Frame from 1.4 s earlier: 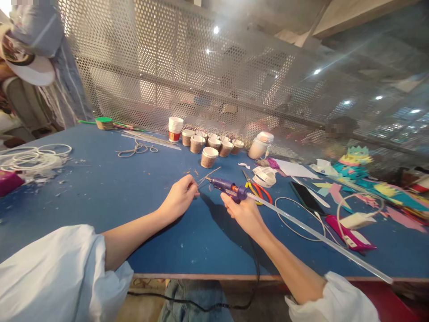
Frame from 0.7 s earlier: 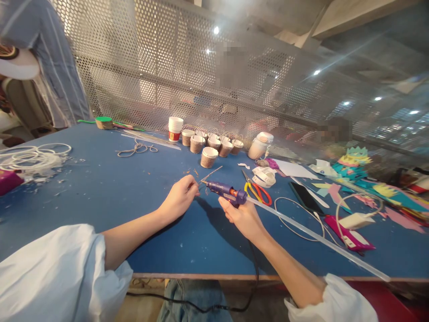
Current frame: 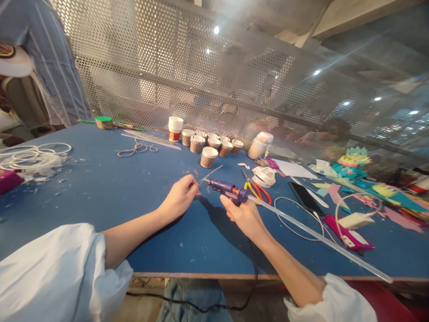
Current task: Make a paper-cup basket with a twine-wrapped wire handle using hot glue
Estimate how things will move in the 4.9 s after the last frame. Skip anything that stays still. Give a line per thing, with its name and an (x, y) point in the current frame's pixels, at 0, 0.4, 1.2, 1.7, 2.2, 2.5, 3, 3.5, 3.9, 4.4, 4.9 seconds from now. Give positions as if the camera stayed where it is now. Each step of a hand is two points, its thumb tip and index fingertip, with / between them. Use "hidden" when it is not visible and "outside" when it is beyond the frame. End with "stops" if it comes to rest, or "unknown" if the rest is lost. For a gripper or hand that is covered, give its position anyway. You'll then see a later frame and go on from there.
purple hot glue gun: (231, 191) (233, 189) (235, 185) (242, 184) stops
left hand: (198, 185)/(198, 190) (200, 186)/(198, 190) (196, 180)/(194, 185) (199, 180)/(197, 186) (195, 177)/(195, 184) (199, 177)/(196, 177) (209, 195)/(204, 198) (202, 185)/(199, 188) (201, 185)/(198, 188) (201, 182)/(197, 183) (199, 181)/(191, 170)
right hand: (221, 197)/(226, 207) (224, 192)/(230, 203) (235, 192)/(235, 192) (228, 192)/(224, 190) (224, 177)/(219, 176) (229, 179)/(223, 179) (225, 183)/(220, 186) (223, 185)/(219, 190) (217, 186)/(218, 188) (220, 184)/(217, 192) (218, 184)/(216, 194)

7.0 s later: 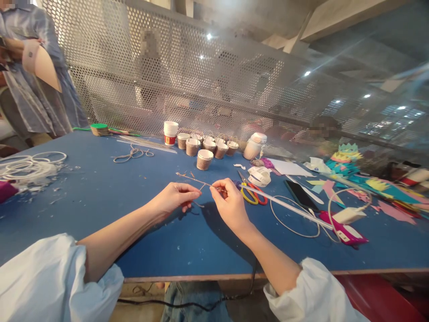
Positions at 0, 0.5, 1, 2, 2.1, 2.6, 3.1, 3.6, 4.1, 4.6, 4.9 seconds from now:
left hand: (202, 194)/(200, 197) (201, 191)/(198, 194) (199, 190)/(196, 191) (198, 186)/(192, 183) (198, 187)/(191, 183) (199, 188)/(194, 187) (202, 193)/(196, 197) (200, 190)/(193, 193) (200, 189)/(194, 192) (201, 190)/(196, 194) (203, 194)/(198, 197)

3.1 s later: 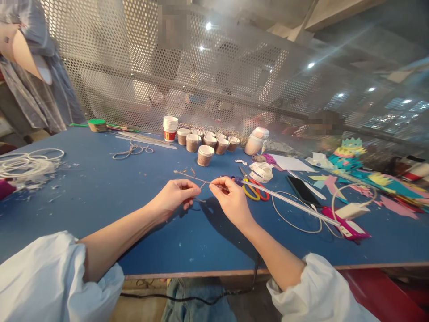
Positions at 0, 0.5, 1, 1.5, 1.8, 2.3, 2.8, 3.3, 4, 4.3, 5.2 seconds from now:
left hand: (203, 190)/(197, 194) (201, 186)/(194, 190) (201, 185)/(195, 189) (202, 187)/(197, 190) (204, 191)/(199, 194) (202, 188)/(198, 192) (201, 185)/(196, 180) stops
right hand: (211, 186)/(212, 188) (211, 184)/(212, 190) (211, 182)/(211, 191) (212, 182)/(211, 192) (210, 183)/(212, 190) (210, 183)/(210, 195) (212, 181)/(214, 197) (211, 180)/(215, 198) (208, 186)/(211, 192) (210, 184)/(210, 193) (208, 187)/(209, 195)

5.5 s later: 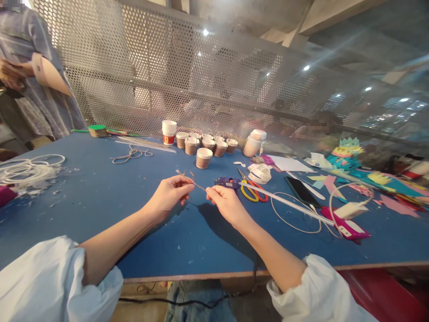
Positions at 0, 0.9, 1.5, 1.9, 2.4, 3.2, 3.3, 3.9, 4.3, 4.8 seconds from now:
purple hot glue gun: (230, 183) (230, 183) (230, 183) (230, 183) (230, 183) (231, 157) (232, 152) (233, 178) stops
twine-wrapped thin wire: (198, 186) (198, 186) (198, 189) (198, 193) (196, 199) (201, 204) (199, 204) (194, 206) stops
left hand: (196, 186)/(194, 185) (197, 186)/(193, 188) (197, 183)/(194, 188) (198, 184)/(193, 190) (198, 189)/(193, 193) (201, 193)/(197, 197) (201, 192)/(196, 197) (199, 195)/(195, 202) (199, 196)/(194, 203) (198, 198)/(194, 204)
right hand: (207, 188)/(209, 201) (206, 188)/(208, 200) (202, 191)/(205, 205) (198, 195)/(200, 211) (248, 204)/(257, 216) (228, 184)/(222, 182) (228, 183)/(223, 180) (224, 202)/(226, 207) (224, 202)/(230, 206) (224, 198)/(230, 204)

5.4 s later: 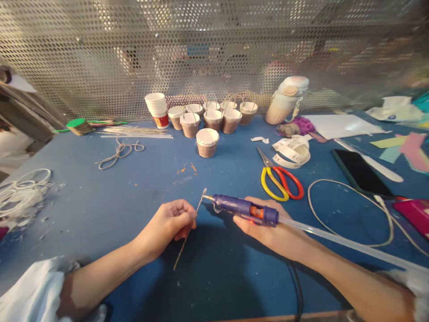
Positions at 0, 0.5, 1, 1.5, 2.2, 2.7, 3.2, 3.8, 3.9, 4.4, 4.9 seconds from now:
purple hot glue gun: (247, 210) (246, 208) (250, 204) (240, 220) (240, 223) (240, 224) (240, 224) (243, 187) (244, 187) (245, 192) (245, 192)
twine-wrapped thin wire: (190, 228) (189, 228) (189, 228) (189, 227) (190, 227) (190, 227) (190, 227) (192, 226) (192, 226) (194, 216) (200, 218)
left hand: (198, 212)/(192, 221) (199, 213)/(192, 220) (198, 213)/(191, 220) (197, 211)/(191, 219) (197, 212)/(190, 220) (196, 212)/(191, 220) (196, 212)/(192, 219) (197, 209)/(193, 220) (197, 208)/(193, 220) (193, 200)/(192, 212) (195, 206)/(193, 216)
right hand: (235, 217)/(246, 223) (235, 214)/(248, 222) (237, 209)/(245, 216) (233, 227)/(246, 233) (232, 234)/(242, 237) (232, 233)/(244, 238) (233, 231)/(245, 237) (236, 190)/(243, 193) (236, 189)/(242, 190) (262, 232)/(277, 241) (192, 220)/(203, 214)

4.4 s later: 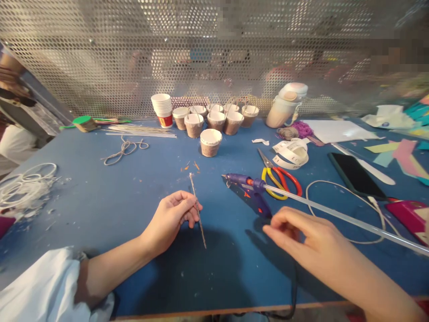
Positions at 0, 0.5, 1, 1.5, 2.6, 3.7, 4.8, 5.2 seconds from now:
twine-wrapped thin wire: (198, 211) (205, 212) (205, 205) stops
right hand: (263, 227)/(277, 235) (197, 214)/(207, 210) (206, 208)/(211, 216) (206, 206)/(214, 216) (207, 207)/(213, 215) stops

